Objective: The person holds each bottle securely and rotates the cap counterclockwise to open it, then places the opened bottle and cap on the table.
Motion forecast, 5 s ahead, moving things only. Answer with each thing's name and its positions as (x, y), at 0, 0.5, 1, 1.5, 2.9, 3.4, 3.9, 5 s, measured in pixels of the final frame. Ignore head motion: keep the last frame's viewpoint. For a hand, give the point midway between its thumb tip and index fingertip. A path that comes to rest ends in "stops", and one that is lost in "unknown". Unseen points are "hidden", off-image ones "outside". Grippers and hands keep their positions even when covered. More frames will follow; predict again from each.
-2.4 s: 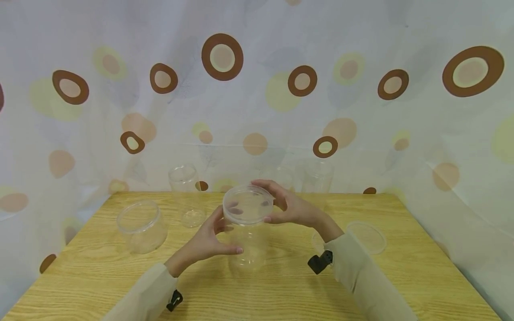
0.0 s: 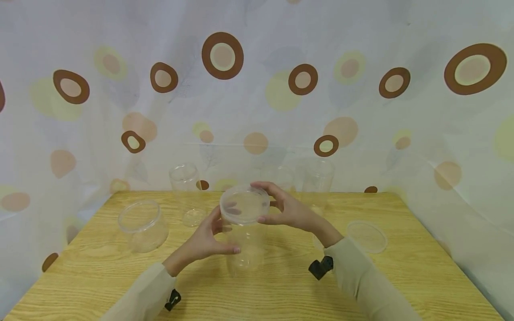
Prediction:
clear plastic jar: (244, 237) (244, 235) (245, 233) (246, 240) (231, 205) (232, 198) stops
clear round screw lid: (245, 203) (244, 201) (245, 200) (247, 204) (278, 205) (279, 222) (286, 233) (288, 247)
left hand: (244, 220) (243, 219) (243, 218) (245, 222) (231, 199) (232, 194) stops
right hand: (259, 199) (260, 198) (258, 198) (260, 199) (285, 200) (285, 213) (286, 227) (282, 245)

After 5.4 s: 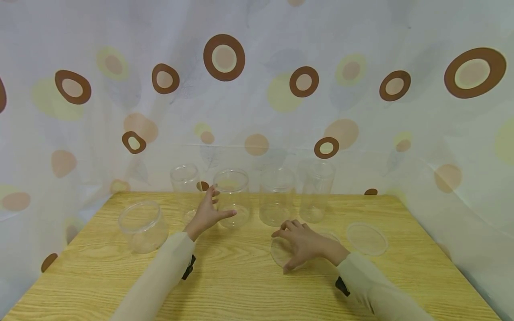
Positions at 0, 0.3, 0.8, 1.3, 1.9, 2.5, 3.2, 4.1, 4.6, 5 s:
left hand: (233, 195) (232, 193) (231, 184) (241, 175) (264, 188) (271, 199) (273, 196) (274, 194) (272, 194) (270, 198)
right hand: (282, 249) (281, 249) (282, 232) (289, 198) (292, 176) (290, 177) (289, 178) (289, 177) (288, 178) (286, 181)

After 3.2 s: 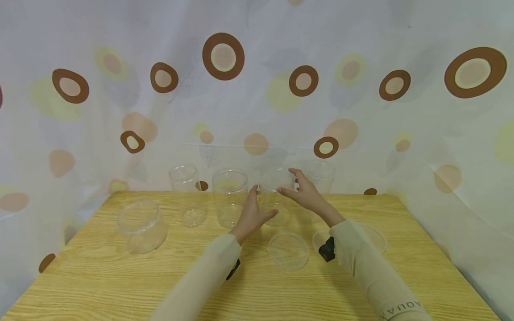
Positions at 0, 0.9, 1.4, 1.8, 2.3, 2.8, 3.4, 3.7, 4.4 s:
wide clear plastic jar: (276, 197) (276, 197) (275, 198) (273, 202) (270, 208) (267, 214) (267, 219) (265, 222) (263, 226)
wide clear round screw lid: (277, 178) (277, 178) (277, 177) (275, 179) (274, 183) (271, 187) (271, 192) (268, 193) (267, 196)
left hand: (272, 195) (273, 194) (272, 194) (269, 198) (266, 202) (267, 205) (266, 209) (264, 210) (262, 214)
right hand: (288, 177) (288, 177) (288, 177) (286, 181) (284, 184) (281, 186) (279, 190) stops

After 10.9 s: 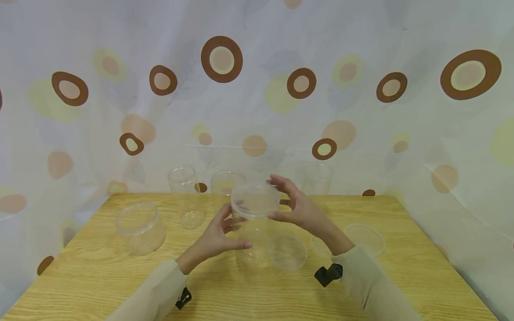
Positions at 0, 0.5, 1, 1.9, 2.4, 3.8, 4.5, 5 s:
wide clear plastic jar: (255, 234) (254, 235) (255, 236) (254, 237) (252, 232) (252, 237) (251, 241) (243, 238)
wide clear round screw lid: (255, 199) (255, 201) (256, 200) (255, 201) (253, 195) (254, 199) (253, 203) (270, 181)
left hand: (253, 218) (253, 219) (252, 219) (252, 219) (251, 216) (251, 219) (250, 222) (240, 223)
right hand: (274, 193) (269, 197) (271, 195) (269, 196) (269, 194) (266, 197) (266, 196) (281, 180)

